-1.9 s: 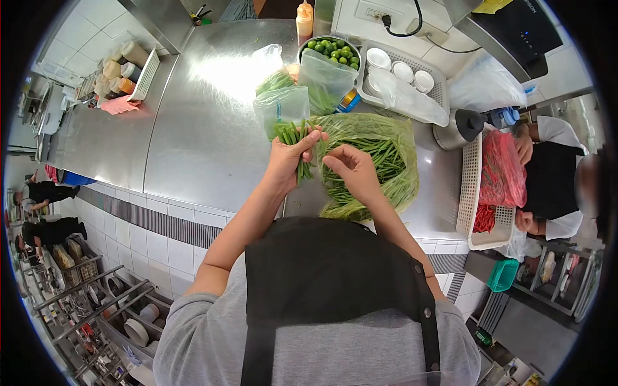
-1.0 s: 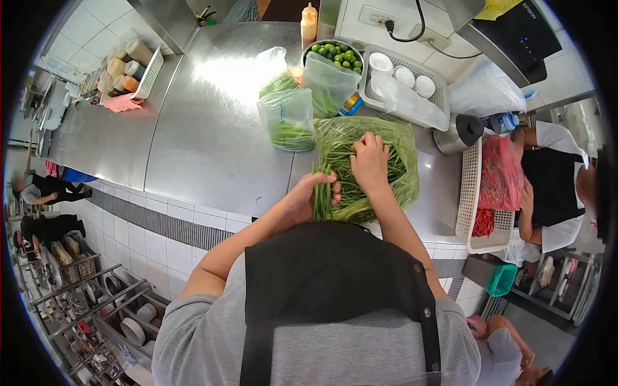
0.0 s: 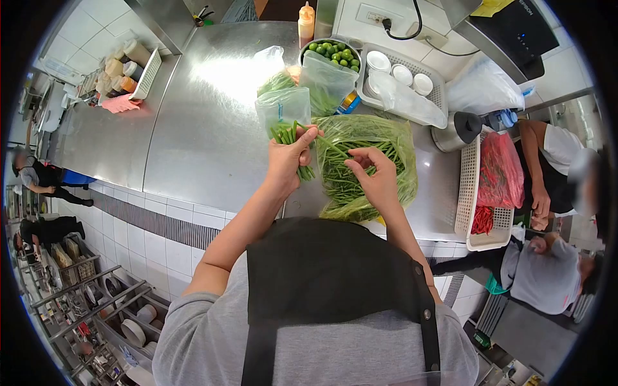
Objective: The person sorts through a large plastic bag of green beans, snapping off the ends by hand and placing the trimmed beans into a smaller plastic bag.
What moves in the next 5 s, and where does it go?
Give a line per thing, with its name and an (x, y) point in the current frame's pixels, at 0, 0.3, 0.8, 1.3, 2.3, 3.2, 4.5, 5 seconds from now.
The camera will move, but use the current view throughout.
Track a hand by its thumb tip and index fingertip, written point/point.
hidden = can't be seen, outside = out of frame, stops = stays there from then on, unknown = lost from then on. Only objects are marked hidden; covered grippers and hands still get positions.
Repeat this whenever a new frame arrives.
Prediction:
bunch of green beans: (294, 149) (293, 149) (312, 155) (315, 173) (317, 152) (296, 146) (300, 166) (322, 158)
left hand: (313, 130)/(311, 131) (311, 130)/(309, 130) (341, 158)/(335, 156) (342, 178)/(334, 177) (343, 153)/(339, 150) (321, 137)/(320, 135) (309, 136)/(311, 143) (345, 165)/(340, 160)
right hand: (350, 163)/(352, 152) (340, 173)/(342, 170) (348, 157)/(349, 150) (360, 154)/(359, 149) (341, 159)/(350, 142) (355, 145)/(355, 143) (350, 151)/(347, 143) (356, 144)/(353, 137)

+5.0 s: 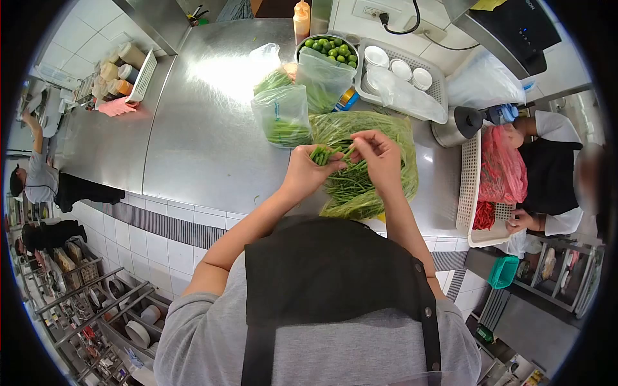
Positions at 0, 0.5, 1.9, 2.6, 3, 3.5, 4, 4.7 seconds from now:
bunch of green beans: (321, 157) (315, 160) (296, 161) (310, 155) (318, 153) (296, 147) (290, 146) (295, 162)
left hand: (344, 164)/(339, 158) (340, 167)/(335, 163) (299, 132)/(309, 133) (338, 148)/(336, 146) (341, 161)/(335, 158) (317, 130)/(315, 128) (312, 131)/(311, 129) (306, 139)/(307, 140)
right hand: (355, 142)/(352, 135) (350, 145)/(352, 145) (349, 160)/(357, 165) (352, 143)/(355, 137) (346, 145)/(349, 141) (345, 152)/(336, 162) (335, 159)/(343, 165) (348, 150)/(347, 149)

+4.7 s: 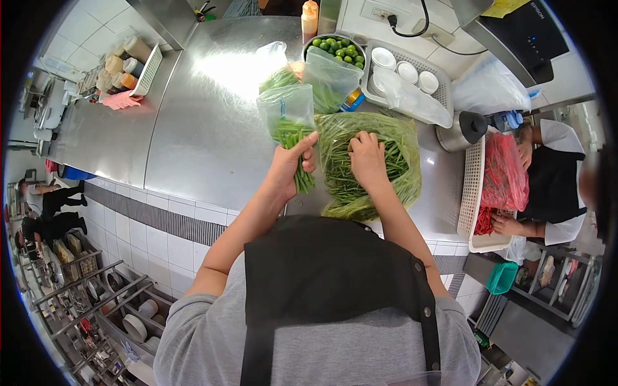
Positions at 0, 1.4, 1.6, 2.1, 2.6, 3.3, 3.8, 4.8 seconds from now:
bunch of green beans: (299, 162) (301, 151) (300, 155) (309, 159) (326, 154) (307, 145) (306, 154) (331, 151)
left hand: (311, 139)/(312, 139) (315, 129)/(317, 128) (305, 127)/(308, 126) (312, 134)/(314, 132) (354, 156)/(351, 150) (323, 129)/(325, 127) (311, 133)/(314, 131) (351, 160)/(347, 160)
right hand: (352, 152)/(351, 150) (332, 165)/(335, 161) (359, 147)/(361, 145) (358, 168)/(357, 163) (360, 139)/(362, 136) (338, 162)/(337, 171) (367, 150)/(369, 154) (360, 142)/(364, 139)

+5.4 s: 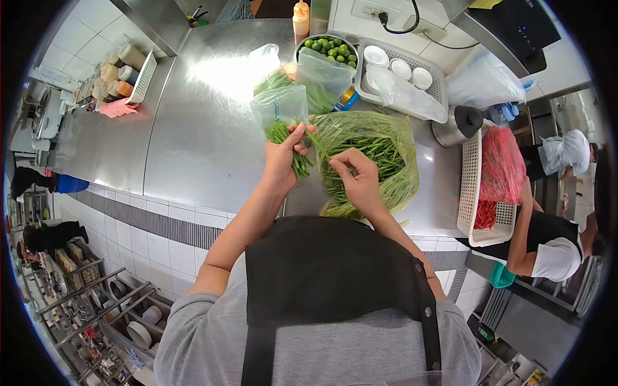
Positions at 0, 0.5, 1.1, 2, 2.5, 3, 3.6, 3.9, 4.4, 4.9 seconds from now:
bunch of green beans: (293, 151) (297, 169) (318, 167) (293, 152) (298, 167) (311, 158) (313, 157) (294, 151) (290, 154) (297, 164)
left hand: (302, 125)/(296, 128) (301, 138)/(306, 146) (346, 162)/(344, 161) (307, 130)/(306, 127) (302, 140)/(307, 143) (336, 153)/(334, 143) (342, 155)/(337, 154) (307, 128)/(305, 129) (297, 130)/(297, 131) (304, 138)/(303, 143)
right hand: (332, 163)/(333, 162) (367, 168)/(368, 165) (367, 152)/(366, 151) (325, 183)/(331, 180) (350, 179)/(347, 173) (354, 153)/(357, 151) (356, 146)/(362, 147) (329, 171)/(328, 173) (344, 156)/(349, 153) (334, 180)/(331, 175)

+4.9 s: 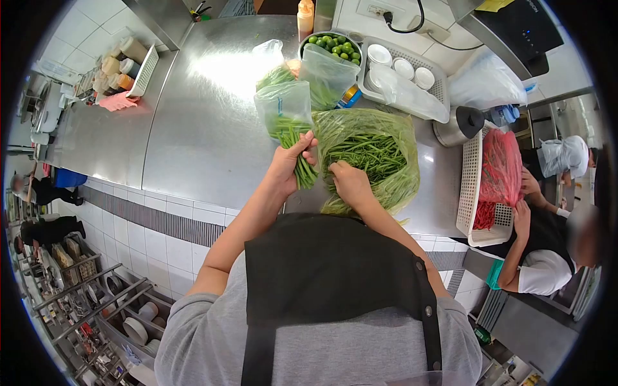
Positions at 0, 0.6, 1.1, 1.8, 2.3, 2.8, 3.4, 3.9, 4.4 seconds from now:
bunch of green beans: (299, 159) (322, 151) (316, 149) (300, 151) (299, 152) (326, 149) (306, 144) (296, 143) (302, 150)
left hand: (307, 133)/(306, 138) (347, 161)/(344, 152) (343, 149)/(340, 144) (310, 132)/(311, 126) (317, 138)/(312, 133) (352, 158)/(350, 151) (328, 139)/(324, 134) (312, 127)/(306, 126) (309, 126)/(308, 123)
right hand: (336, 177)/(333, 172) (353, 151)/(350, 146) (367, 147)/(372, 154) (368, 142)/(366, 139) (339, 156)/(337, 151) (356, 143)/(355, 141) (362, 146)/(361, 139) (346, 155)/(350, 159) (340, 155)/(341, 153)

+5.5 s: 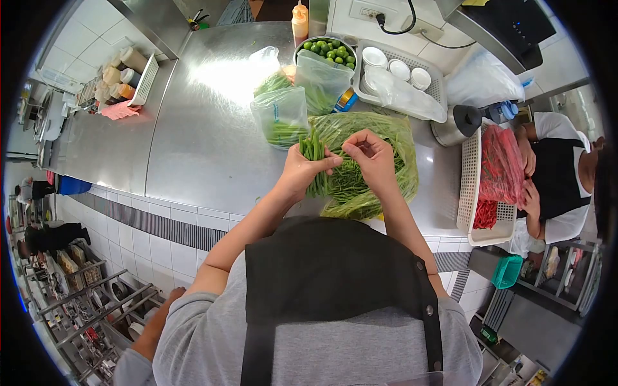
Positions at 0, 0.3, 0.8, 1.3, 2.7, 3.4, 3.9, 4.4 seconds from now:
bunch of green beans: (315, 158) (314, 158) (302, 152) (296, 153) (320, 159) (293, 155) (296, 160) (317, 148)
left hand: (340, 160)/(329, 154) (338, 159)/(328, 152) (316, 137)/(307, 136) (304, 133)/(296, 134) (342, 157)/(337, 151) (299, 130)/(299, 127) (307, 137)/(301, 142) (339, 154)/(334, 150)
right hand: (346, 145)/(348, 147) (350, 140)/(357, 142) (327, 167)/(328, 169) (352, 146)/(351, 150) (369, 139)/(369, 136) (355, 144)/(351, 142) (328, 159)/(327, 156) (343, 144)/(340, 143)

